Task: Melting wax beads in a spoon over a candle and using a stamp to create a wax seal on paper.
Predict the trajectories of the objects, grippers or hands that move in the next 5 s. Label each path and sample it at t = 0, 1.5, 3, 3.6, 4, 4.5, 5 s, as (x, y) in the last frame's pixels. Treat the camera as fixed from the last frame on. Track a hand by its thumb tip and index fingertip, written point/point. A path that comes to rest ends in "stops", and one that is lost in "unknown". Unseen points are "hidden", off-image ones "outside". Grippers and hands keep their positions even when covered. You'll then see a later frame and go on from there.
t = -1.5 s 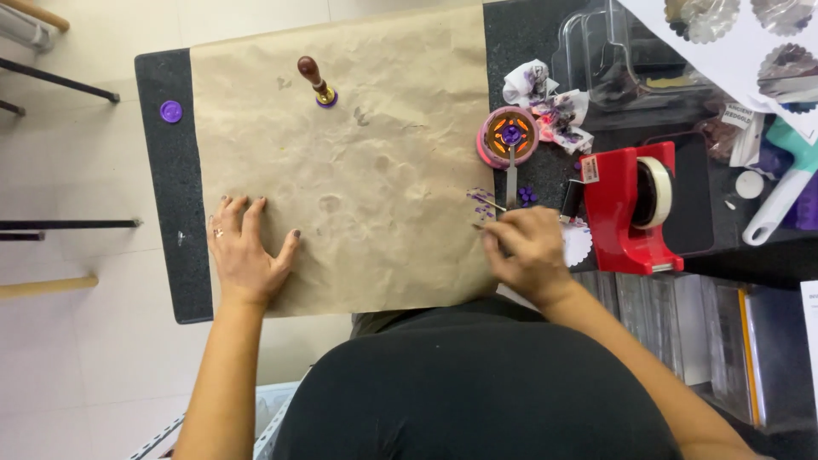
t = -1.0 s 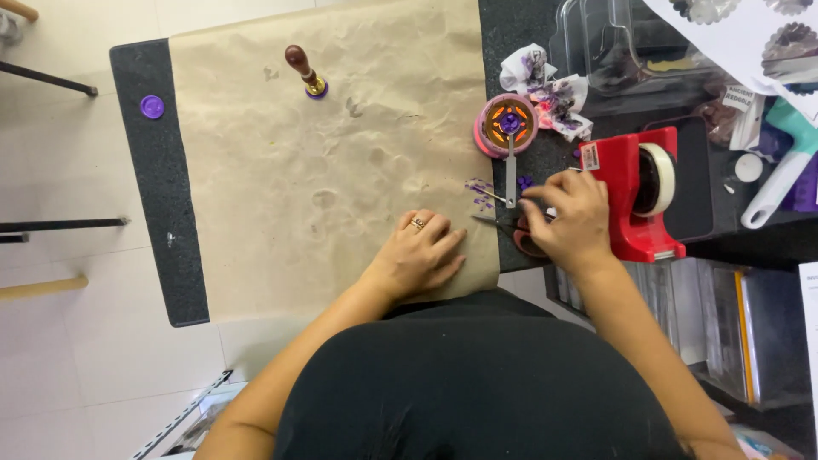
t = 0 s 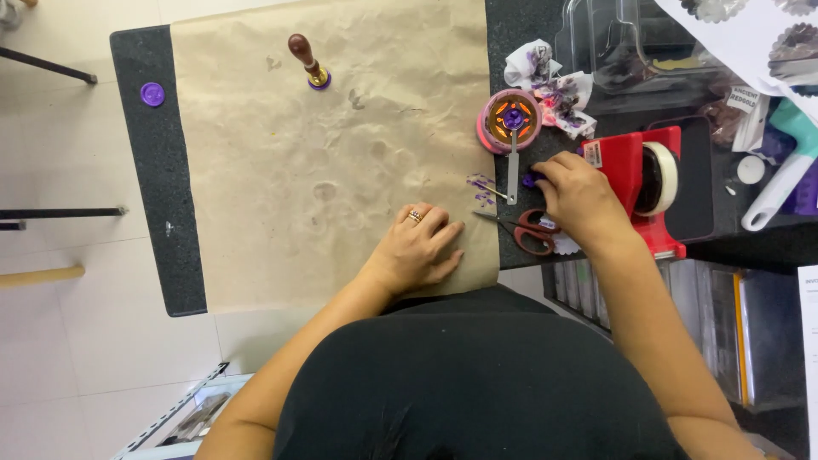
thin wooden stirring stick: (491, 190) (491, 190) (491, 190) (491, 190) (491, 190) (499, 192) (556, 153)
left hand: (457, 250)/(458, 228) (476, 251)/(480, 198) (476, 249)/(479, 190) (477, 248)/(478, 189) (478, 249)/(478, 190) (478, 249)/(477, 191) (487, 195)/(486, 175)
right hand: (540, 179)/(537, 169) (514, 205)/(518, 199) (512, 200)/(516, 199) (515, 196)/(515, 197) (516, 199)/(517, 197) (519, 204)/(521, 204) (574, 161)/(565, 157)

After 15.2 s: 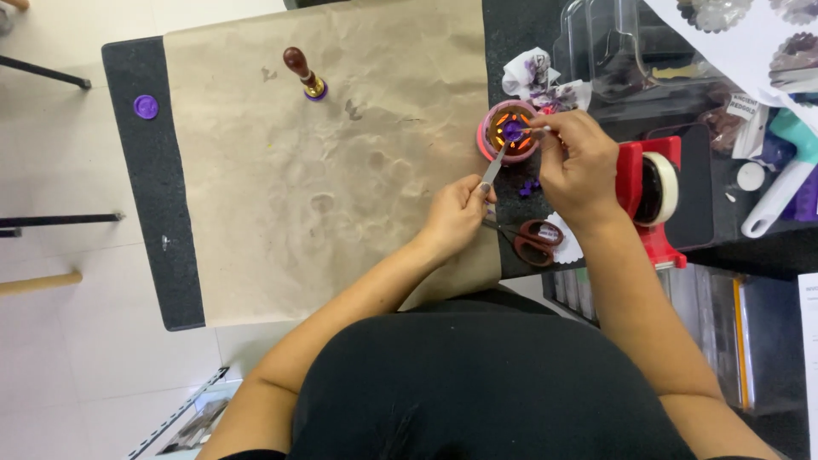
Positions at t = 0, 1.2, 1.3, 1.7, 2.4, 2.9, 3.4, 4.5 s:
right hand: (539, 124)/(529, 128) (545, 128)/(540, 130) (537, 130)/(533, 132) (545, 129)/(546, 134) (550, 121)/(547, 131) (544, 125)/(544, 131) (537, 127)/(541, 134) (535, 128)/(534, 135)

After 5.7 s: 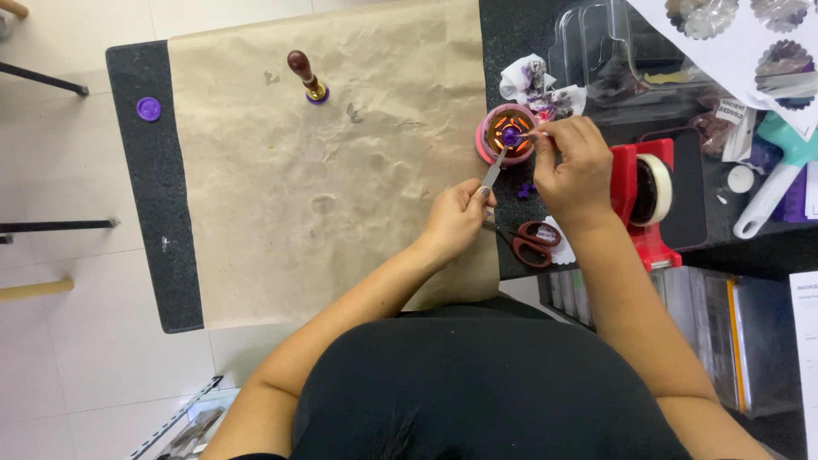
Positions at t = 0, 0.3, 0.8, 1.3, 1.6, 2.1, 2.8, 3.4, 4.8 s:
right hand: (533, 128)/(536, 135) (534, 127)/(539, 134) (531, 128)/(534, 136) (528, 134)/(532, 142) (540, 128)/(542, 137) (526, 132)/(529, 138) (534, 128)/(537, 135) (552, 120)/(549, 128) (547, 123)/(548, 131)

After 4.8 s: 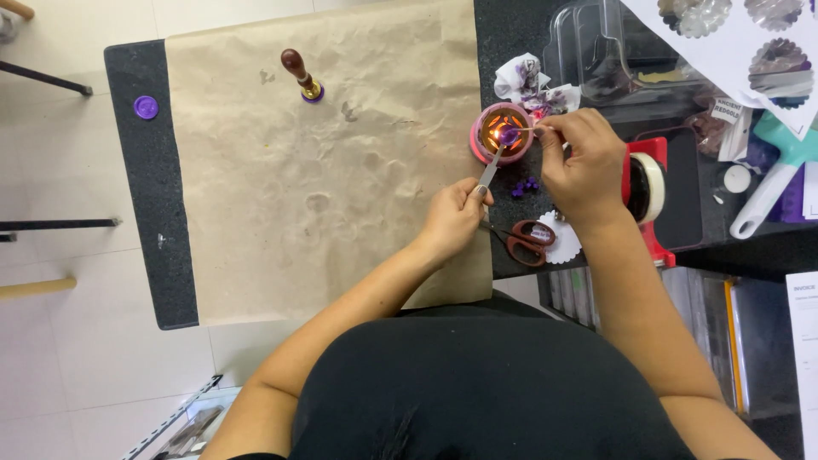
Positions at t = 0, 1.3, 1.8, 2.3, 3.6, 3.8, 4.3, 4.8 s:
right hand: (539, 122)/(541, 129) (526, 129)/(529, 134) (540, 124)/(540, 131) (521, 132)/(524, 136) (534, 125)/(540, 132) (524, 125)/(532, 131) (522, 131)/(527, 135) (520, 132)/(524, 136)

